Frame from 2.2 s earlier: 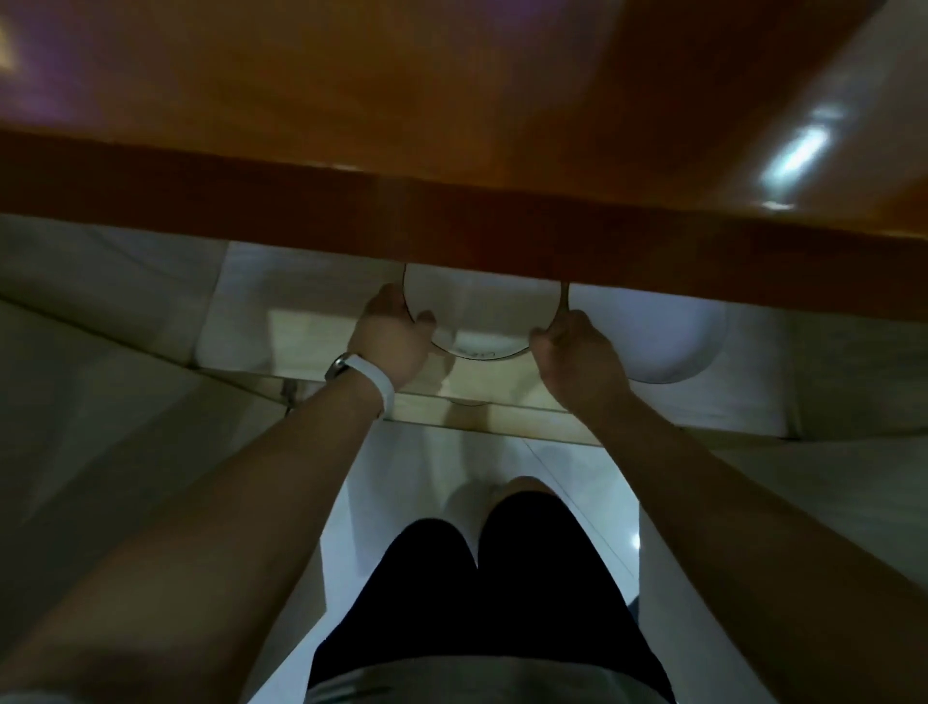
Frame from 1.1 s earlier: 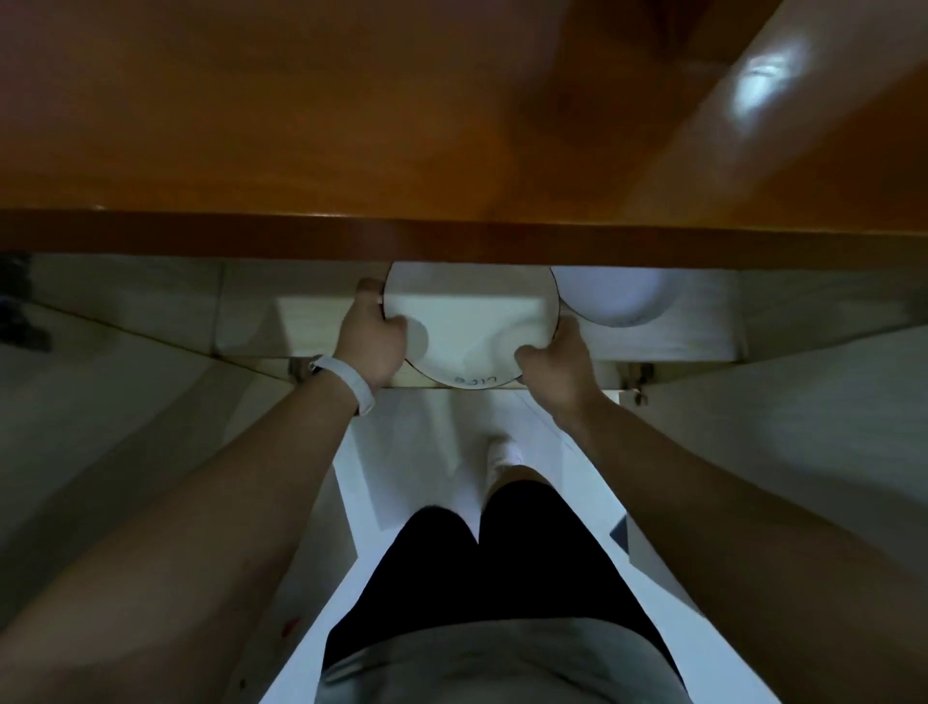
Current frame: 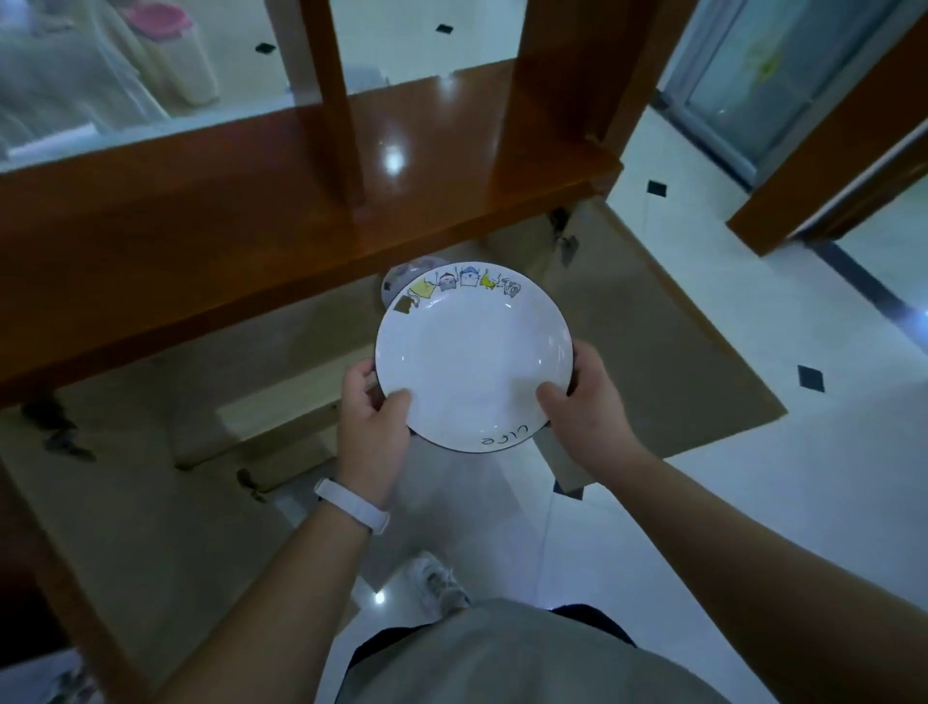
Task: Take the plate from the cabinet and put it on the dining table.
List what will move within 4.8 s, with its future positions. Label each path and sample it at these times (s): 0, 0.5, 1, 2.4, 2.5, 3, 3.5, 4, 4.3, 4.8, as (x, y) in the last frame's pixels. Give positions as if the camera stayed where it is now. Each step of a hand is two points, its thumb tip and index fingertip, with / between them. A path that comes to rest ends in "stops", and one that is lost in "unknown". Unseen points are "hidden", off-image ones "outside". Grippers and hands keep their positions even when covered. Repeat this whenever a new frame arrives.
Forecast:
white plate with cartoon rim: (473, 357) (763, 467) outside outside outside hidden hidden hidden hidden hidden
left hand: (407, 393)/(393, 364) (661, 478)/(667, 419) outside outside outside unknown
right hand: (548, 388)/(547, 357) (845, 548)/(855, 497) outside outside outside unknown

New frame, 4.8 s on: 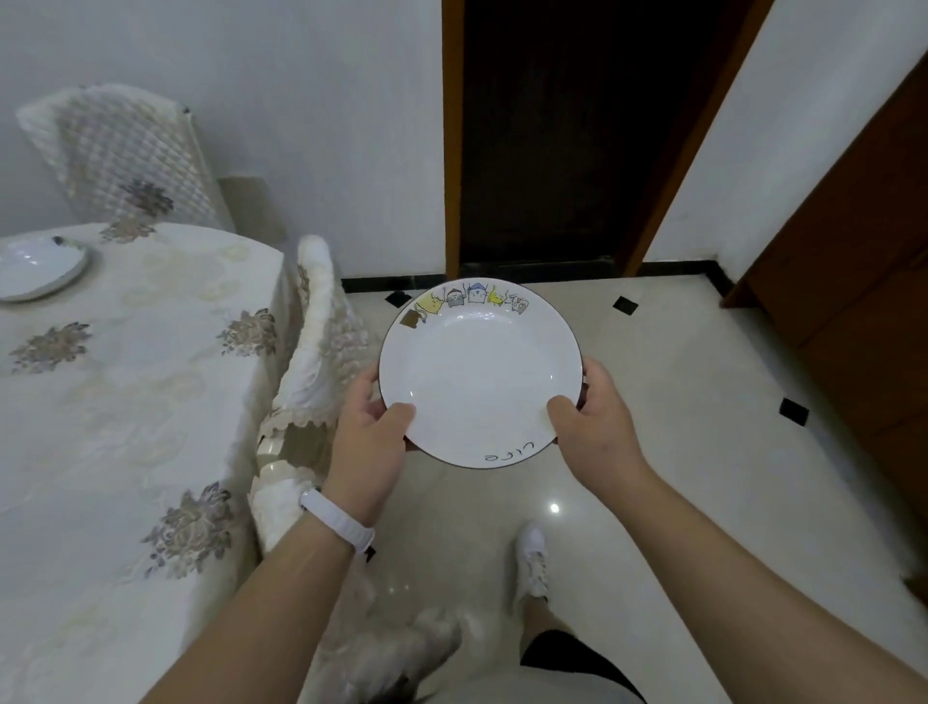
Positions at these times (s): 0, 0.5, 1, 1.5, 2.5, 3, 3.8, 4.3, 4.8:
white plate with cartoon rim: (480, 373) (533, 226) (454, 177) (342, 147) (187, 216) (154, 277) (153, 342) (164, 350) (162, 345)
left hand: (409, 409)/(402, 357) (482, 254)/(470, 221) (417, 200)/(396, 168) (313, 177)/(296, 146) (204, 252)/(152, 228) (171, 306)/(114, 286) (164, 378)/(111, 363) (174, 381)/(126, 369) (158, 386)/(121, 404)
right hand: (559, 406)/(551, 366) (591, 245)/(583, 217) (503, 193)/(494, 169) (389, 157)/(374, 127) (226, 201)/(197, 196) (195, 259)/(165, 258) (193, 314)/(172, 313) (201, 323)/(185, 322) (192, 305)/(177, 306)

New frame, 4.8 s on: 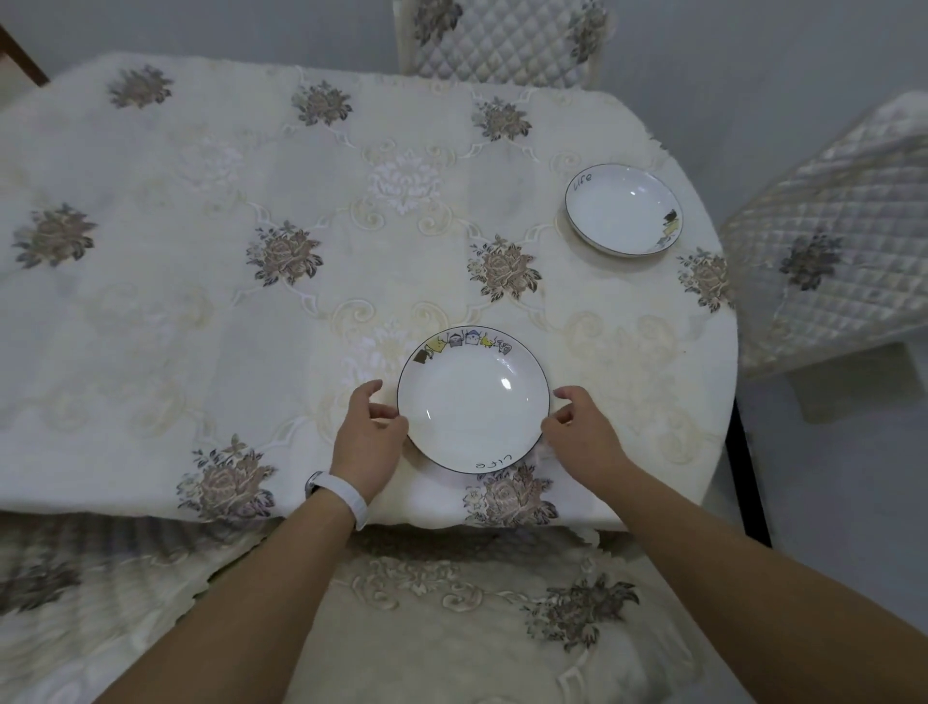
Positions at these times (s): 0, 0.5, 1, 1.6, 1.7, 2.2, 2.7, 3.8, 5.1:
left hand: (401, 417)/(382, 381) (395, 458)/(399, 424) (368, 691)/(347, 626) outside outside unknown
right hand: (547, 418)/(552, 393) (562, 437)/(553, 401) (501, 576)/(472, 508) outside outside unknown

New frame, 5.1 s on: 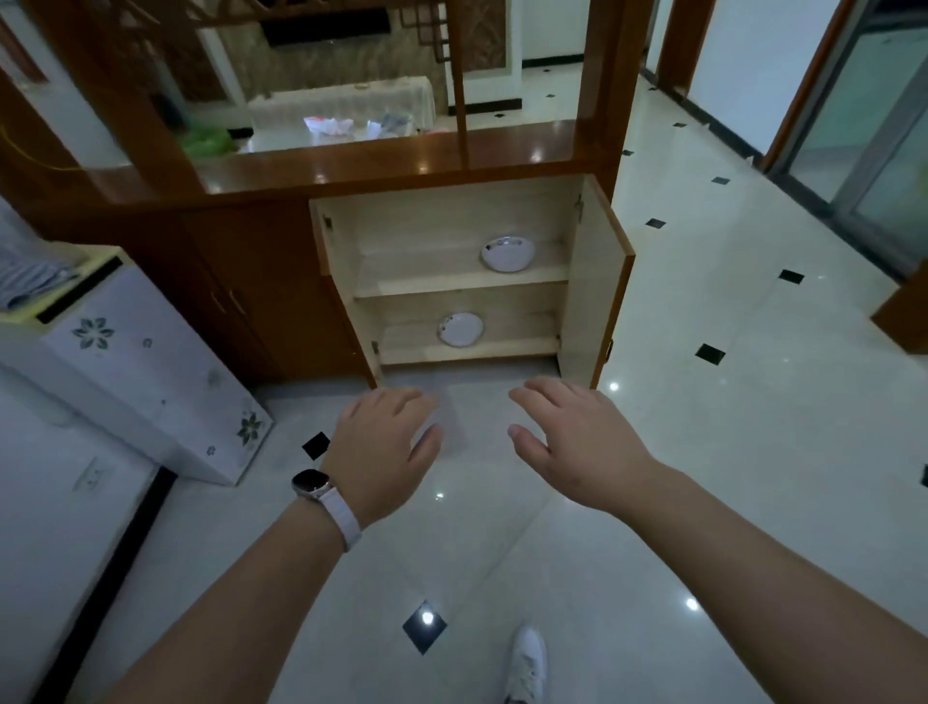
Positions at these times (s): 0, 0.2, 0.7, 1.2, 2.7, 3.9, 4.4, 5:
white plate with cartoon rim: (508, 253) (508, 253) (508, 253) (508, 253) (508, 253) (500, 256) (474, 239) (491, 197)
left hand: (434, 425)/(429, 409) (465, 358)/(459, 352) (475, 291)/(469, 292) (452, 223)/(453, 227) (485, 263)/(481, 264) (473, 270)/(474, 260) (444, 258)/(444, 244) (454, 213)/(456, 188)
right hand: (513, 426)/(514, 396) (535, 358)/(537, 343) (537, 294)/(541, 292) (503, 225)/(510, 228) (522, 259)/(530, 263) (525, 266)/(524, 263) (506, 250)/(502, 243) (524, 215)/(528, 194)

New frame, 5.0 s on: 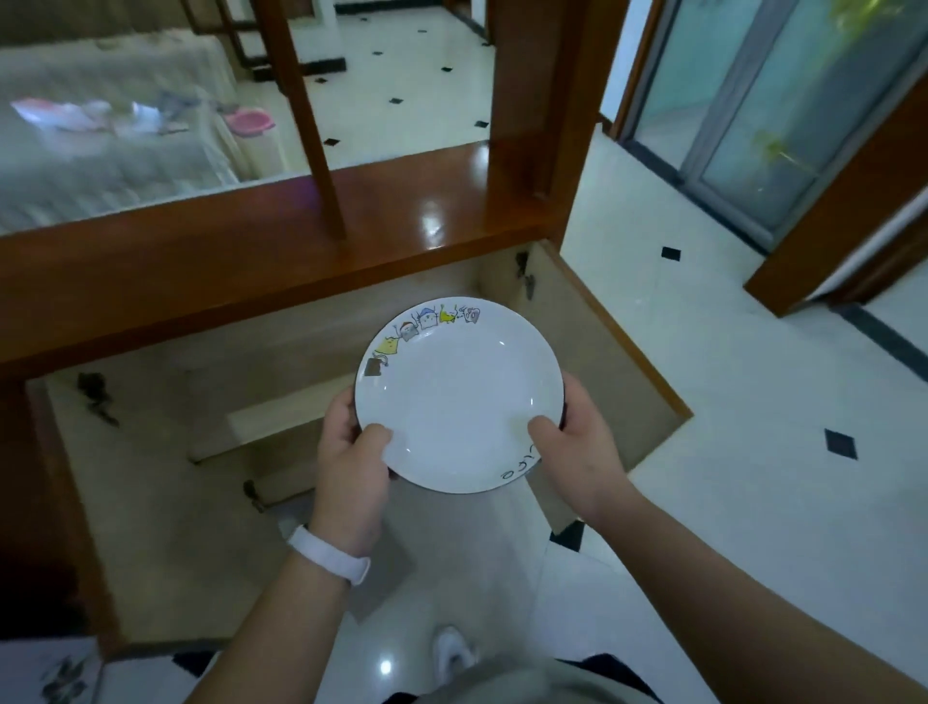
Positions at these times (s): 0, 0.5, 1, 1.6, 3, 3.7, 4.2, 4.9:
white plate with cartoon rim: (460, 395) outside outside hidden hidden hidden hidden hidden
left hand: (385, 432)/(379, 382) (816, 519)/(859, 457) outside unknown
right hand: (537, 426)/(526, 372) outside unknown

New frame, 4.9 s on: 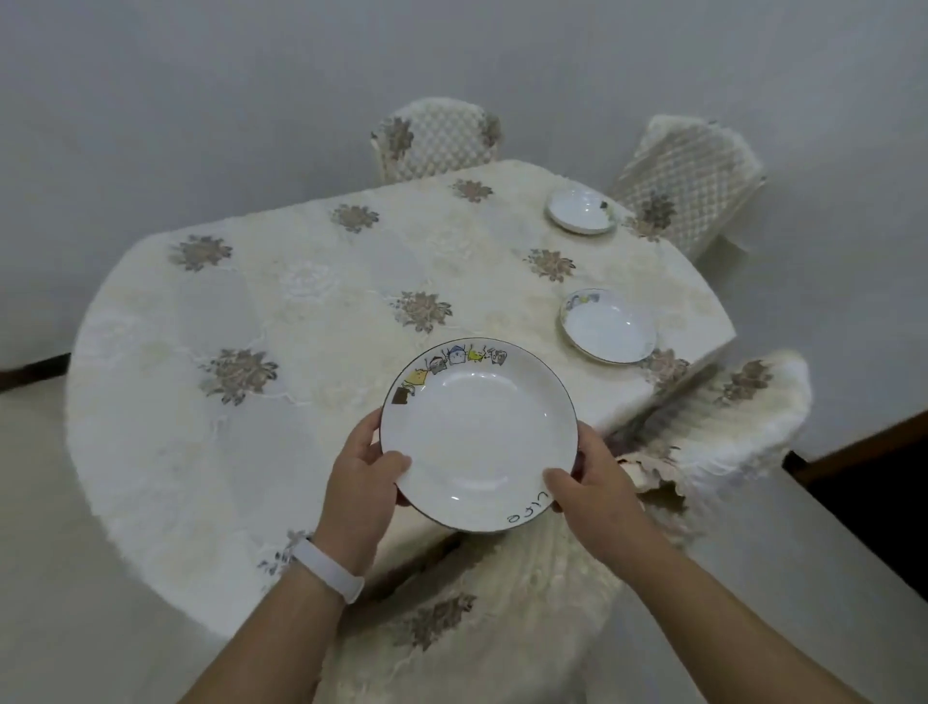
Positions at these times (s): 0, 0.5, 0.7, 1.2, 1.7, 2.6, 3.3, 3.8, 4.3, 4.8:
white plate with cartoon rim: (478, 434) (430, 398) (406, 404) (399, 415) (399, 419) (398, 413) (398, 413) hidden hidden hidden
left hand: (400, 459)/(402, 408) (381, 430)/(371, 387) (369, 438)/(356, 397) (361, 453)/(354, 412) (360, 454)/(345, 430) (345, 543)/(308, 520) unknown
right hand: (549, 478)/(542, 427) (487, 412)/(478, 380) (461, 413)/(452, 384) (450, 419)/(443, 393) (452, 418)/(444, 397) (402, 447)/(376, 423) outside unknown

